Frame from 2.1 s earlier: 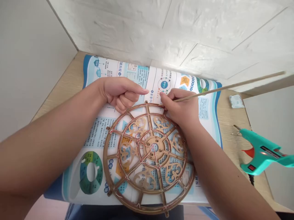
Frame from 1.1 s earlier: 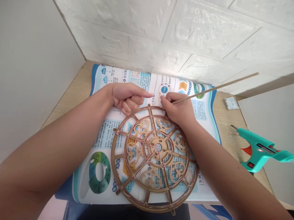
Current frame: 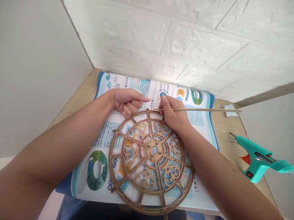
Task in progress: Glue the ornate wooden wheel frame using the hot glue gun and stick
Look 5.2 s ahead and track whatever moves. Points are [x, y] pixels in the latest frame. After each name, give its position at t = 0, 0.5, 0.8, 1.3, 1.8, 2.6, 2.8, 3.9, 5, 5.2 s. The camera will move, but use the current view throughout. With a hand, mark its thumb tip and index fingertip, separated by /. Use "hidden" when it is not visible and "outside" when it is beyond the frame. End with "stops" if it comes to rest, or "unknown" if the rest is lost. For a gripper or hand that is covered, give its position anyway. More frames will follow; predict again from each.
thin wooden stick: [197, 110] [192, 113] [191, 113] [192, 113] [190, 113] [189, 116] [190, 114] [193, 109] [200, 98] [199, 97]
right hand: [160, 93]/[161, 110] [151, 102]/[161, 113] [151, 102]/[161, 114] [150, 102]/[161, 113] [149, 103]/[161, 113] [150, 105]/[159, 114] [150, 104]/[160, 114] [151, 101]/[159, 114] [158, 92]/[165, 111] [157, 93]/[164, 111]

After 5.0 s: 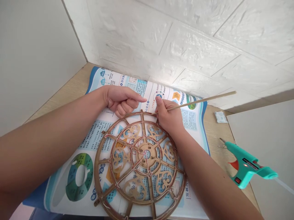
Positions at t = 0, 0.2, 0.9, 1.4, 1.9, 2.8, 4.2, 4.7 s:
teal hot glue gun: [247, 165] [247, 165] [247, 165] [247, 165] [247, 165] [247, 165] [252, 164] [192, 132]
right hand: [155, 93]/[160, 113] [154, 93]/[160, 113] [153, 93]/[161, 113] [153, 93]/[161, 113] [156, 94]/[161, 113] [156, 93]/[162, 113] [236, 165]/[234, 165] [178, 136]/[171, 123]

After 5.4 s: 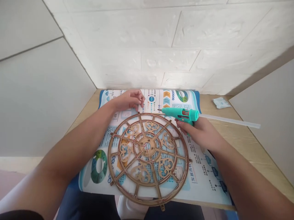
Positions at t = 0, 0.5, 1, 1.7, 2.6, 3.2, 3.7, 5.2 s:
teal hot glue gun: [182, 115] [175, 122] [170, 123] [165, 124] [164, 123] [165, 123] [167, 122] [196, 112]
left hand: [142, 106]/[138, 100] [139, 113]/[139, 106] [132, 112]/[134, 110] [134, 113]/[135, 111] [136, 111]/[135, 111] stops
right hand: [175, 121]/[170, 118] [169, 125]/[172, 132] [167, 127]/[159, 125] [163, 130]/[158, 129] [162, 129]/[154, 119] [162, 128]/[155, 120] [164, 127]/[158, 120] [189, 117]/[194, 121]

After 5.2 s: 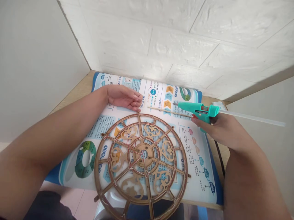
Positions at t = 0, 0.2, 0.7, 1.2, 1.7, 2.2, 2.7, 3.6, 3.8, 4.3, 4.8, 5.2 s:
thin wooden stick: [172, 113] [172, 113] [172, 113] [172, 113] [172, 113] [172, 113] [176, 106] [189, 98] [187, 99] [184, 99] [182, 100] [188, 99]
teal hot glue gun: [200, 112] [209, 109] [241, 127] [238, 129] [248, 146] [249, 148] stops
left hand: [138, 100]/[133, 101] [138, 100]/[133, 100] [135, 100]/[131, 100] [133, 102]/[129, 101] [135, 102]/[131, 101] [138, 102]/[132, 102] [142, 109]/[138, 103] [140, 116]/[143, 114] [141, 119]/[144, 117] [141, 121]/[146, 118] [141, 122]/[145, 118] [141, 124]/[145, 119]
right hand: [191, 116]/[194, 120] [198, 116]/[199, 120] [228, 129]/[229, 134] [221, 136]/[228, 138] [230, 159]/[251, 158] [219, 151]/[221, 144] [181, 110]/[178, 110] [164, 107]/[164, 108] [163, 108]/[163, 108] [162, 108]/[160, 111] [161, 109]/[159, 110] [166, 107]/[166, 108]

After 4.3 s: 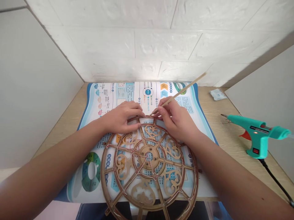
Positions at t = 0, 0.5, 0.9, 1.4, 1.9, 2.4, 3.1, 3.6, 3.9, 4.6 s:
thin wooden stick: [178, 94] [177, 96] [184, 94] [179, 95] [180, 93] [179, 114] [167, 125] [167, 123] [171, 117] [187, 115]
left hand: [140, 124]/[145, 120] [141, 125]/[144, 120] [141, 127]/[145, 120] [140, 128]/[145, 120] [141, 128]/[146, 120] [141, 126]/[146, 120] [139, 124]/[144, 122] [133, 116]/[143, 122] [134, 115]/[143, 121] [130, 113]/[140, 117]
right hand: [158, 108]/[157, 110] [157, 108]/[156, 110] [162, 106]/[162, 106] [159, 109]/[158, 110] [158, 109]/[157, 109] [170, 102]/[164, 104] [162, 129]/[155, 123] [159, 129]/[154, 122] [160, 121]/[156, 113] [164, 112]/[176, 110]

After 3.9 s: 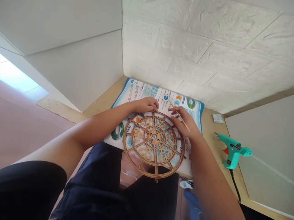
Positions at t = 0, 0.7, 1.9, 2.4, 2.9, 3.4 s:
thin wooden stick: [179, 116] [190, 117] [194, 117] [190, 118] [187, 116] [188, 117]
left hand: [154, 108]/[158, 115] [153, 105]/[157, 110] [143, 93]/[150, 96] stops
right hand: [171, 117]/[169, 111] [176, 112]/[183, 114] [175, 112]/[185, 112] [175, 112]/[182, 113] stops

